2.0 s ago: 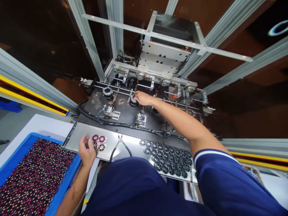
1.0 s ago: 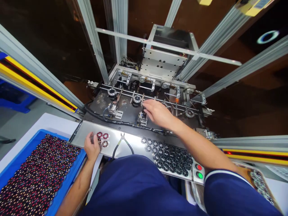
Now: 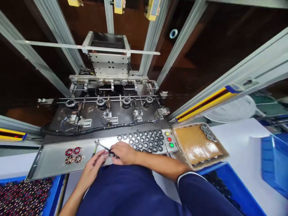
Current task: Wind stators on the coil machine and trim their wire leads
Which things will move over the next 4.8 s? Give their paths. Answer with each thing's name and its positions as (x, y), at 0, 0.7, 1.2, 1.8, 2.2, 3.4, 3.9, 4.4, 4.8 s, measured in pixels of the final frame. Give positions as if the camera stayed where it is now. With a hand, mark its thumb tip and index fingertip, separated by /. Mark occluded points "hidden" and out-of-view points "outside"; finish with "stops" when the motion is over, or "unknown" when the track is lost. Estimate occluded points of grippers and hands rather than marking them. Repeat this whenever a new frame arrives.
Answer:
bare grey stator core: (112, 154) (95, 150) (97, 150) (129, 97) (129, 101) hidden hidden (128, 101) (128, 101)
left hand: (106, 156)/(109, 151) (87, 154)/(95, 142) (99, 155)/(96, 142) (92, 151)/(88, 142) (99, 152)/(96, 144) (101, 151)/(100, 144) (101, 151)/(100, 145) (102, 151)/(101, 146) (114, 153)/(116, 147)
right hand: (114, 158)/(114, 154) (98, 154)/(93, 150) (98, 146)/(92, 152) (129, 96)/(129, 100) (130, 100)/(129, 102) unknown

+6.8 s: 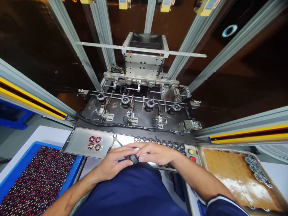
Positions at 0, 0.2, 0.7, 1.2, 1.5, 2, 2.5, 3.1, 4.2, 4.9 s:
bare grey stator core: (134, 158) (141, 146) (177, 107) (175, 109) (175, 109) (175, 110) (178, 108) stops
left hand: (132, 161)/(139, 152) (128, 155)/(131, 141) (115, 143)/(114, 136) (116, 145)/(115, 137) (114, 146)/(115, 138) (108, 142)/(106, 135) (84, 139)/(81, 136) (90, 138)/(88, 135) (92, 139)/(92, 137) (92, 139)/(92, 136)
right hand: (138, 162)/(135, 168) (148, 147)/(145, 152) (181, 108)/(179, 107) (178, 109)/(177, 109) (180, 109)/(178, 109) (184, 117)/(175, 109) (189, 157)/(194, 148) (189, 170)/(194, 165) (189, 160)/(192, 156) (189, 160)/(191, 156)

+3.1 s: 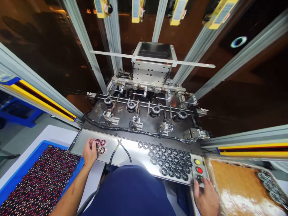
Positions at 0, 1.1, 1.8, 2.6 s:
right hand: (195, 181)/(200, 175) (195, 170)/(197, 166) stops

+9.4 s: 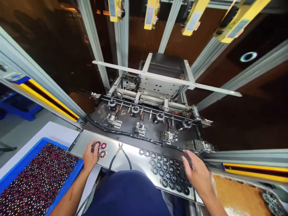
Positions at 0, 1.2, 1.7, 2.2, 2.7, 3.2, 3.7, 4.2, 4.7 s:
left hand: (98, 145)/(96, 142) (112, 109)/(114, 103) (111, 112)/(114, 104) (115, 106)/(113, 102) (135, 118)/(136, 110) (133, 120)/(137, 111) (134, 119)/(137, 111) (156, 126)/(162, 118) (156, 127)/(163, 119)
right hand: (183, 161)/(184, 154) (114, 99)/(116, 99) (118, 104)/(120, 103) (137, 116)/(136, 114) (137, 110)/(139, 110) (136, 107)/(137, 107) (165, 114)/(164, 114) (163, 119)/(164, 118) (163, 110)/(164, 109)

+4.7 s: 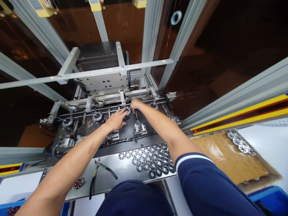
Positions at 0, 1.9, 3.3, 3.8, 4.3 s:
copper-wound stator: (69, 183) (69, 183) (69, 183) (69, 183) (60, 190)
left hand: (124, 123)/(129, 112) (151, 120)/(156, 107) (77, 177)/(75, 169) unknown
right hand: (126, 102)/(128, 100) (159, 101)/(161, 100) (183, 177)/(187, 166) unknown

